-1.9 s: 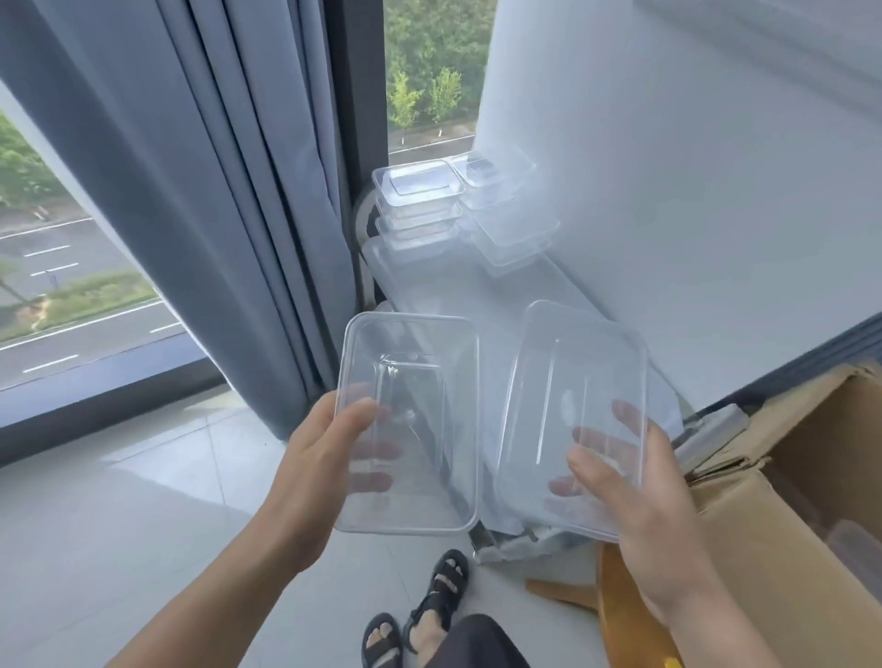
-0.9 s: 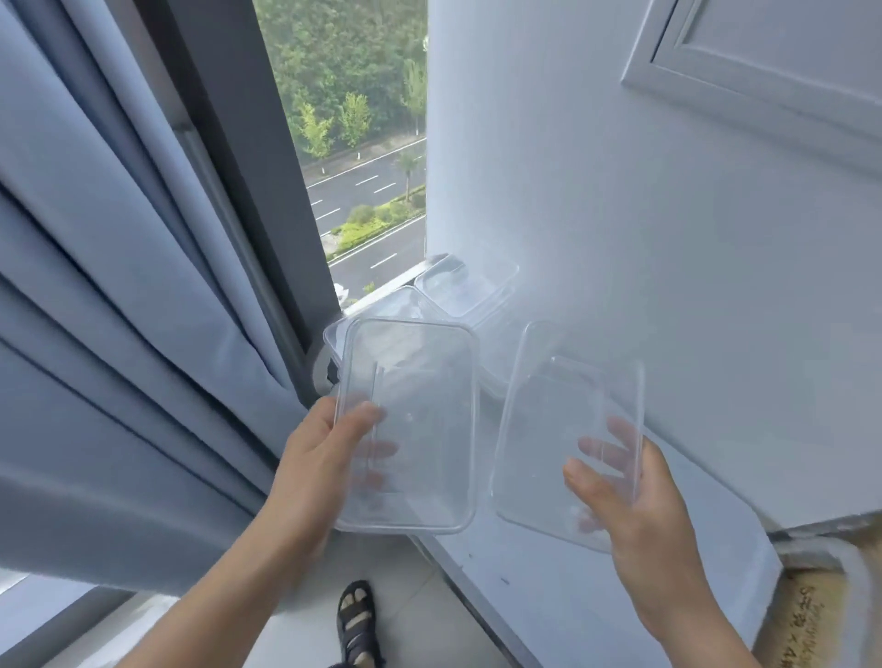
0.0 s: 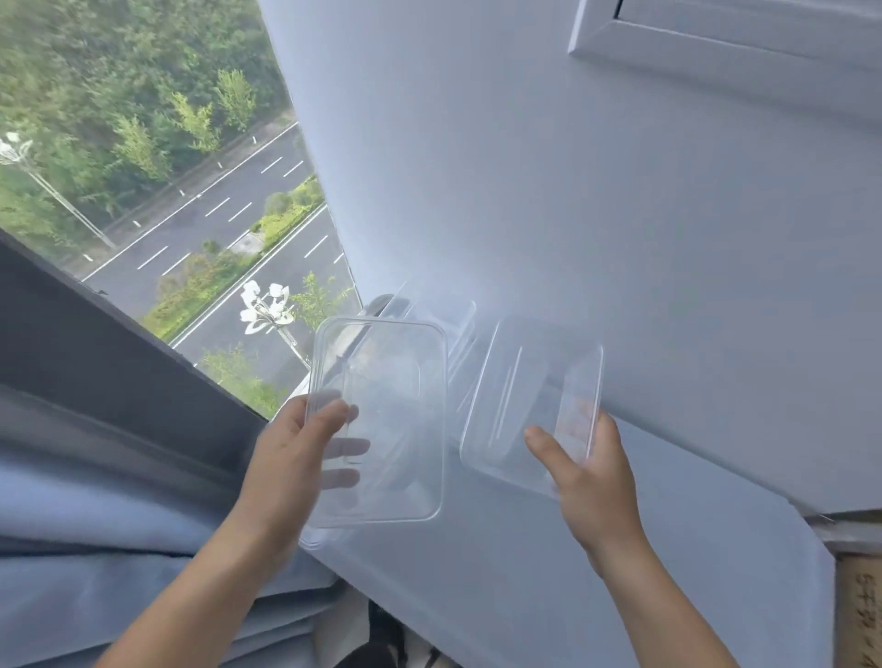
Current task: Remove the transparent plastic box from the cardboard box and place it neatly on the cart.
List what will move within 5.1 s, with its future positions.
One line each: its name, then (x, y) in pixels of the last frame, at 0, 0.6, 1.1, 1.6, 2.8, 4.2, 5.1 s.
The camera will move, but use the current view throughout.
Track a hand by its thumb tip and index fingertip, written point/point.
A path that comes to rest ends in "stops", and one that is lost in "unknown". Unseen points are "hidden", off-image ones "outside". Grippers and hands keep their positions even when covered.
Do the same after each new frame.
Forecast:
transparent plastic box: (376, 420) (371, 377) (380, 366) (451, 403) (427, 520) (430, 502) (430, 502)
transparent plastic box: (532, 406) (501, 389) (507, 383) (505, 368) stops
left hand: (346, 406)/(351, 396) (342, 358)/(351, 356) (351, 347)/(360, 344) (416, 377)/(424, 368) (381, 558)/(389, 567) (410, 613)/(413, 568) unknown
right hand: (529, 430)/(559, 400) (485, 393)/(517, 384) (497, 389)/(531, 393) (529, 389)/(513, 379) (447, 513)/(457, 539) (463, 605)/(504, 577) unknown

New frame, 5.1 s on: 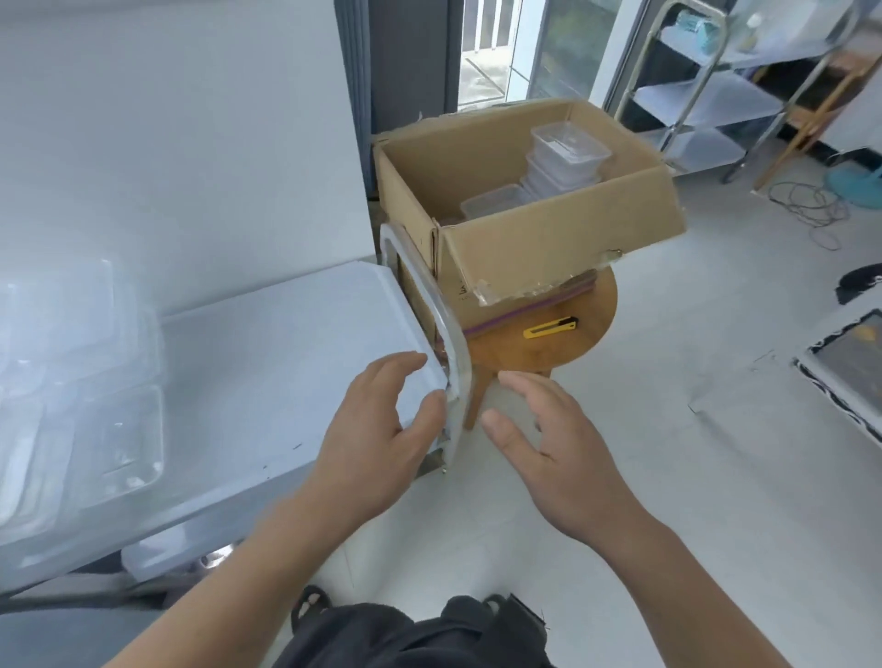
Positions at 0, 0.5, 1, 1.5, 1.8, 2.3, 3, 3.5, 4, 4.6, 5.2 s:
transparent plastic box: hidden hidden (527, 225) (527, 225) (527, 225) (530, 233) (519, 193) (548, 114) (550, 122) (543, 110) (490, 123)
transparent plastic box: (571, 146) (571, 146) (571, 146) (571, 146) (571, 146) (571, 146) (571, 146) (571, 146) (567, 149) (574, 117) (524, 99)
left hand: (437, 387)/(430, 349) (511, 274)/(502, 246) (483, 172)/(473, 153) (507, 155)/(486, 149) (511, 162)/(488, 161) (499, 175)/(477, 179) (490, 154)/(458, 154) (529, 121)/(535, 127) (533, 123)/(529, 140) (523, 117)/(527, 127) (469, 133)/(469, 144)
right hand: (489, 408)/(491, 365) (563, 275)/(553, 258) (529, 172)/(518, 164) (529, 142)/(508, 145) (527, 169)/(510, 168) (527, 233)/(508, 226) (515, 188)/(516, 190) (557, 114)/(555, 120) (563, 151)/(581, 135) (571, 117)/(593, 109) (540, 94)/(524, 78)

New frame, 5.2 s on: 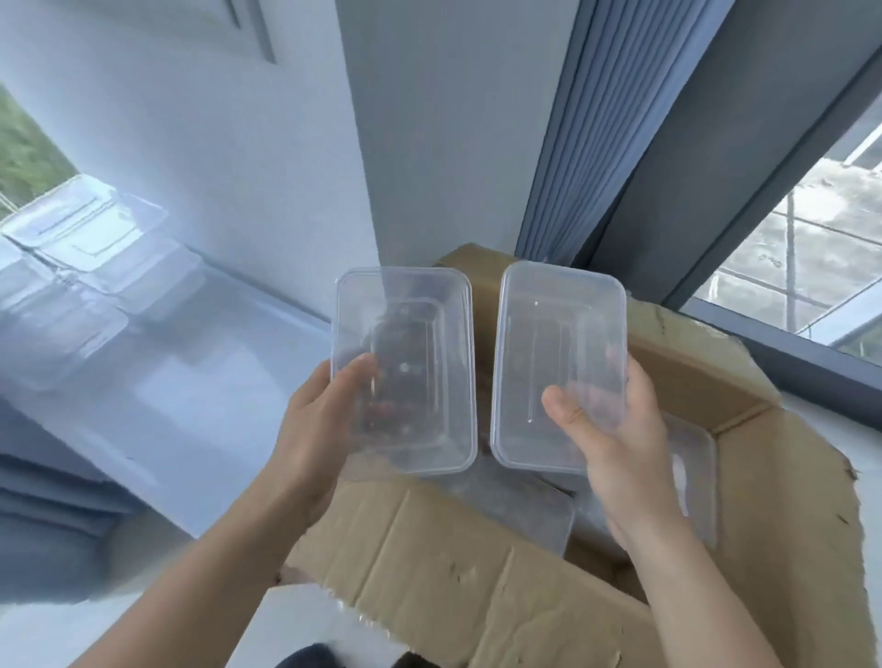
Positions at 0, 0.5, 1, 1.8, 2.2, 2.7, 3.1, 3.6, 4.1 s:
transparent plastic box: (405, 372) outside outside outside outside outside outside (53, 309) (92, 331)
transparent plastic box: (560, 368) (132, 435) outside (15, 322) (40, 328) (67, 327) (69, 328) hidden hidden
left hand: (375, 361)/(388, 367) outside outside outside outside outside outside outside outside
right hand: (544, 393)/(597, 338) (36, 501)/(157, 381) outside outside/(36, 296) outside/(54, 324) (19, 328)/(86, 336) (18, 326)/(90, 336) outside (8, 294)/(30, 315)

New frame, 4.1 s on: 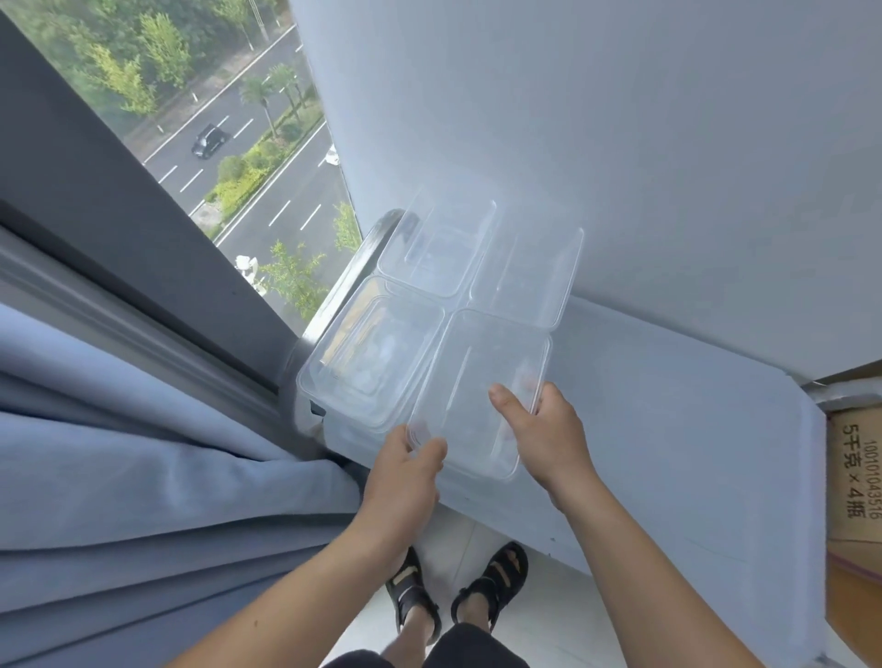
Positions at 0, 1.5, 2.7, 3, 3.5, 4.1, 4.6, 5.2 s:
transparent plastic box: (481, 393) (498, 410) stops
left hand: (439, 442)/(442, 440) (503, 487)/(466, 408) outside outside outside outside outside outside
right hand: (495, 382)/(512, 405) (586, 476)/(617, 416) unknown

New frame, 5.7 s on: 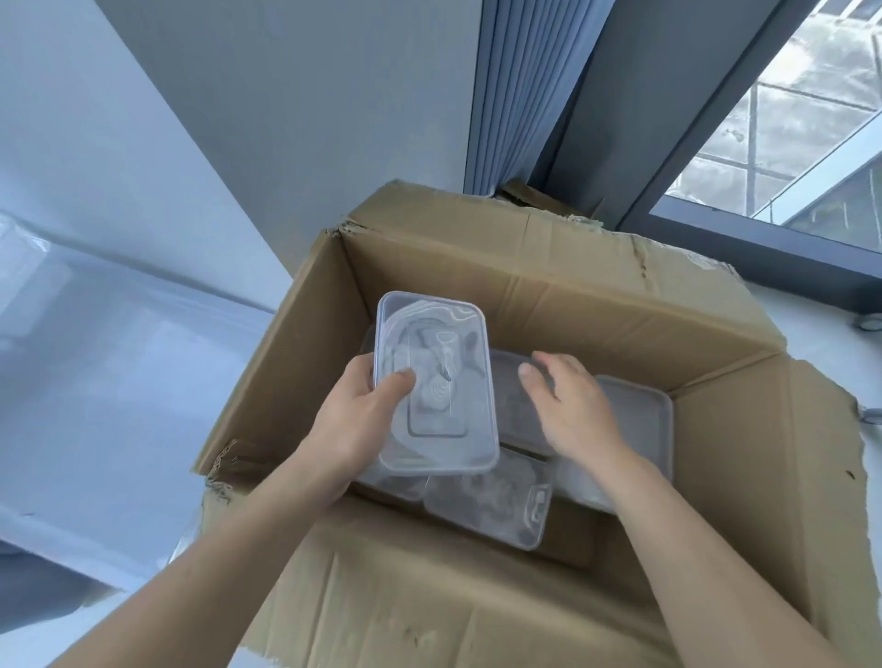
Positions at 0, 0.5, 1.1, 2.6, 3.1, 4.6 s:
transparent plastic box: (436, 383) (436, 376) (433, 376) outside outside outside
transparent plastic box: (521, 399) (516, 401) (507, 403) outside outside outside
left hand: (417, 369)/(412, 370) (418, 358)/(405, 350) (409, 363)/(408, 353) outside outside outside
right hand: (522, 366)/(531, 350) (509, 422)/(535, 347) (481, 418)/(516, 376) outside/(251, 618) outside outside

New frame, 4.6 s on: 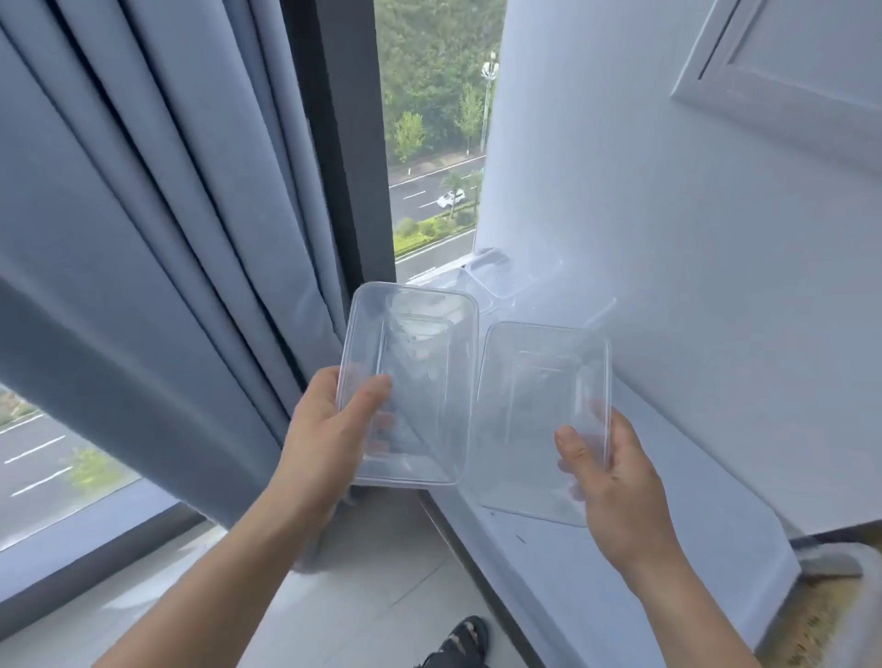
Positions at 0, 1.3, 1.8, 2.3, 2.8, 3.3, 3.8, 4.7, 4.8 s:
transparent plastic box: (408, 384) (569, 267) (571, 271) (603, 274) (644, 304) (607, 361) stops
transparent plastic box: (540, 420) (604, 385) (590, 388) (611, 337) hidden hidden hidden hidden hidden
left hand: (386, 373)/(381, 373) (564, 254)/(556, 262) (567, 260)/(557, 267) (597, 265)/(586, 268) (623, 286)/(614, 294) (579, 288)/(580, 284) (577, 294)/(578, 285) (579, 343)/(593, 317) (572, 358)/(589, 331)
right hand: (554, 419)/(580, 398) (616, 387)/(622, 395) (599, 389)/(604, 400) (665, 319)/(662, 333) (648, 325)/(670, 314) (618, 368)/(630, 372) (615, 376)/(626, 392) (614, 367)/(649, 376) (604, 381)/(643, 392)

